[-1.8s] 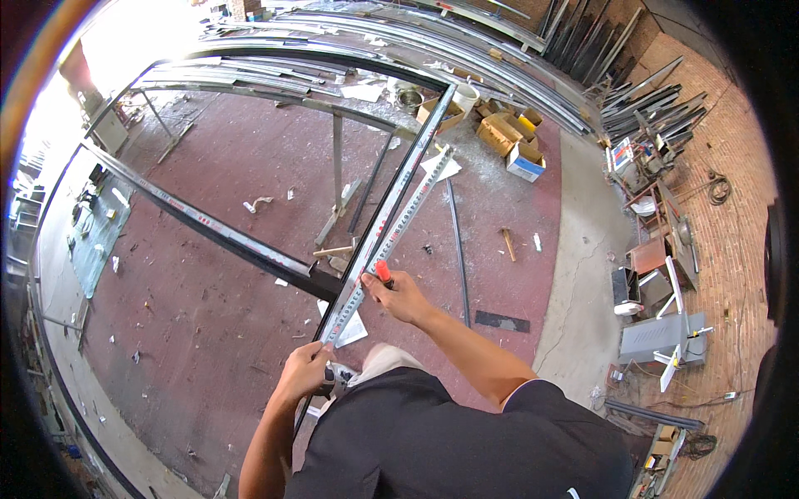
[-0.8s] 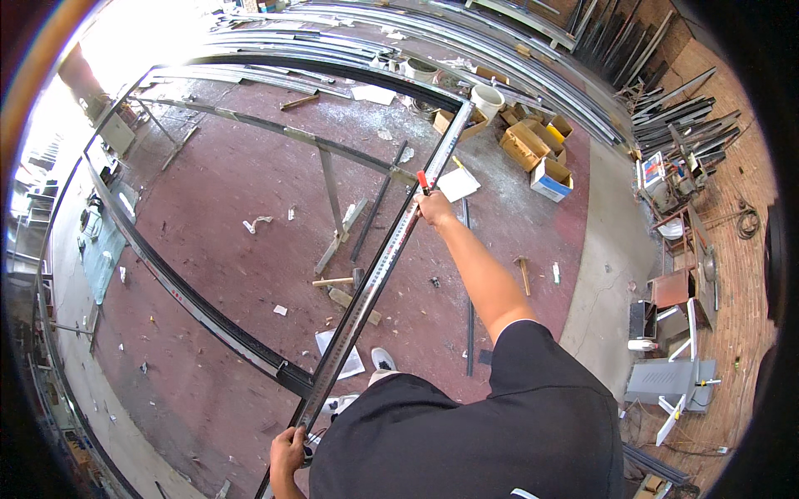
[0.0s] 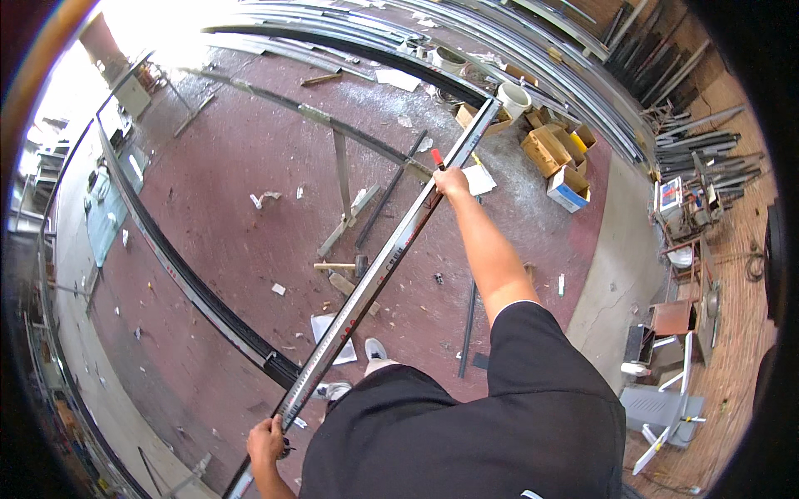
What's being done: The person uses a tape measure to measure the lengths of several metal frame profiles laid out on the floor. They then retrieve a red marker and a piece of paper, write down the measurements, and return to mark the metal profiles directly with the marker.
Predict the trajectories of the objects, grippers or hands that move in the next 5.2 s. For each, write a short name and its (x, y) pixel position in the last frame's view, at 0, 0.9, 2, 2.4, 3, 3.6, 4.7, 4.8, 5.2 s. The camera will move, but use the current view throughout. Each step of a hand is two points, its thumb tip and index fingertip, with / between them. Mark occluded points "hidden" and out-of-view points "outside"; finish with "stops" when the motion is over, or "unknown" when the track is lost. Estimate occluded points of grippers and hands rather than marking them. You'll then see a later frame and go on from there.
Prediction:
tape measure: (362, 289) (330, 349) (332, 357) stops
red marker with black barrel: (441, 165) (460, 137) stops
red marker cap: (437, 156) (456, 131) stops
right hand: (437, 178)/(439, 186) (454, 153)/(459, 156) stops

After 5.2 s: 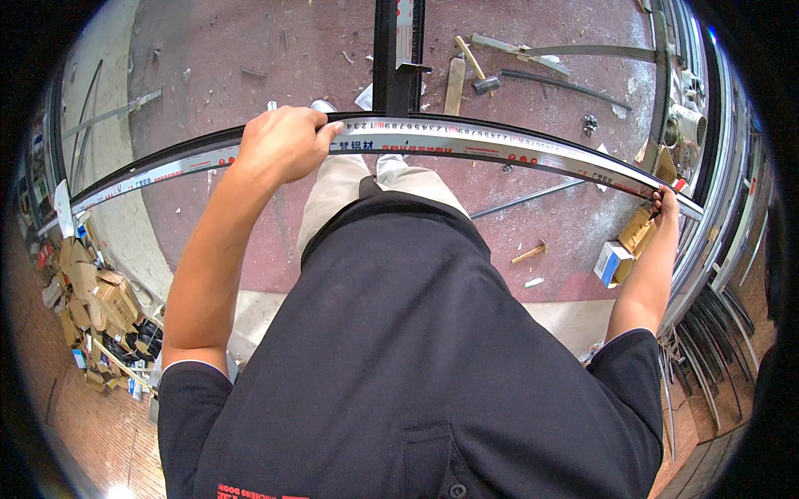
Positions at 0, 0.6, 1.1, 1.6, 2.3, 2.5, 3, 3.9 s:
tape measure: (422, 127) (420, 126) (420, 131) (436, 125) (453, 122) (277, 214) (228, 303) (94, 300)
red marker with black barrel: (675, 188) (676, 189) (676, 192) (671, 186) (647, 144) (489, 71) (179, 209) (67, 211)
red marker cap: (679, 185) (680, 185) (681, 187) (675, 181) (656, 140) (497, 49) (175, 204) (71, 209)
left hand: (338, 125)/(314, 135) (337, 125)/(316, 136) (338, 127)/(315, 135) (338, 127)/(313, 138) (322, 160)/(319, 159) (274, 185)/(285, 190) (205, 286)/(217, 283) (82, 285)/(88, 281)
right hand: (660, 182)/(660, 190) (661, 182)/(661, 189) (661, 183)/(661, 190) (655, 179)/(654, 185) (634, 127)/(623, 135) (459, 48)/(447, 73) (158, 207)/(173, 207) (66, 216)/(61, 212)

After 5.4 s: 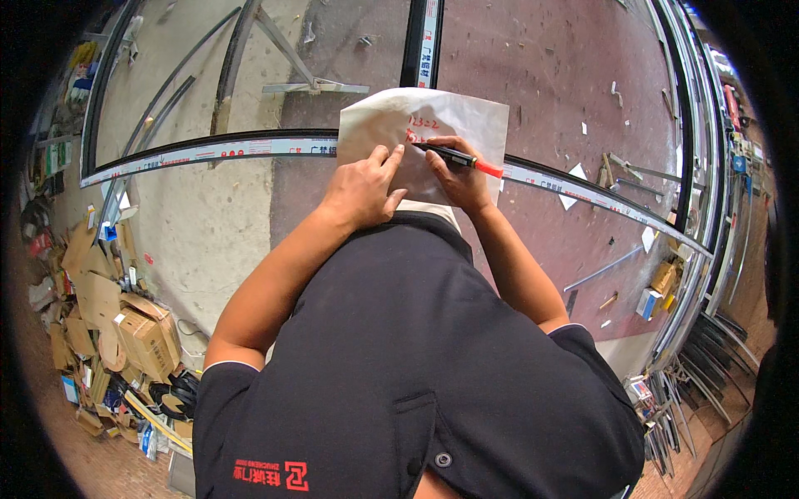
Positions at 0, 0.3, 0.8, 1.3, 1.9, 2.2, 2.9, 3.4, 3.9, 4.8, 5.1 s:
red marker with black barrel: (457, 157) (454, 158) (447, 160) (447, 162) (454, 161) (456, 163) (461, 161) (465, 164) (466, 165) (472, 166) (481, 158)
red marker cap: (489, 170) (484, 169) (472, 170) (471, 171) (477, 171) (483, 172) (488, 172) (492, 173) (492, 176) (499, 171) (515, 163)
right hand: (430, 153)/(431, 144) (426, 156)/(428, 147) (422, 157)/(421, 146) (423, 158)/(423, 148) (428, 157)/(428, 147) (432, 158)/(432, 150) (435, 156)/(434, 149) (439, 159)/(438, 151) (441, 160)/(441, 152) (446, 162)/(444, 154) (455, 155)/(450, 150)

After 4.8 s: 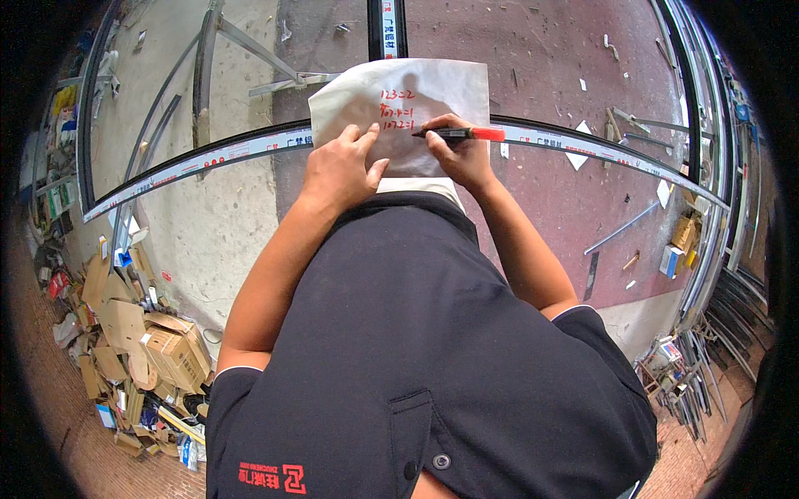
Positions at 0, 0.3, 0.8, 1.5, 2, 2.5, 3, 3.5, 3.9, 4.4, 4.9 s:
tape measure: hidden hidden hidden hidden hidden (346, 157) (378, 208) (381, 200) (376, 200) (375, 193) (355, 214)
red marker with black barrel: (458, 132) (466, 122) (452, 127) (447, 128) (458, 120) (480, 113) (415, 112) (407, 101) (402, 91) (398, 88) (486, 30)
red marker cap: (488, 133) (504, 122) (482, 135) (475, 134) (495, 119) (507, 128) (383, 145) (381, 129) (377, 121) (374, 119) (355, 147)
right hand: (430, 132)/(426, 125) (438, 124)/(433, 119) (421, 127)/(418, 118) (418, 128)/(415, 120) (432, 119)/(423, 115) (448, 103)/(440, 96) (401, 115)/(409, 97) (394, 104)/(404, 83) (384, 95)/(400, 76) (384, 88)/(397, 71) (454, 19)/(457, 19)

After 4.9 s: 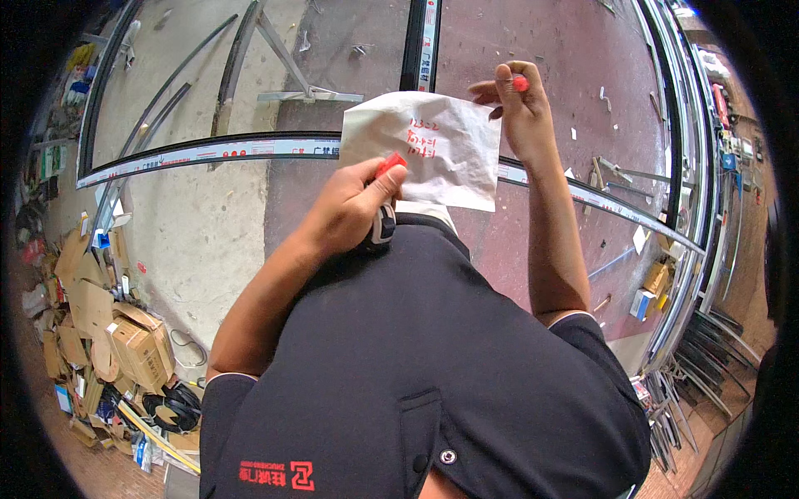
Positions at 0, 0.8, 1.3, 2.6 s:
tape measure: (382, 226) (381, 223) (362, 223) (386, 217)
red marker with black barrel: (518, 84) (444, 123) (426, 113) (552, 238)
red marker cap: (392, 165) (390, 159) (378, 151) (549, 249)
white paper with red numbers: (422, 148) (422, 148) (422, 148) (497, 179)
left hand: (404, 170)/(395, 197) (403, 170)/(387, 184) (374, 145)/(390, 184) (418, 188)/(420, 191)
right hand: (495, 69)/(495, 69) (443, 104)/(423, 123) (414, 101)/(403, 123) (539, 234)/(534, 244)

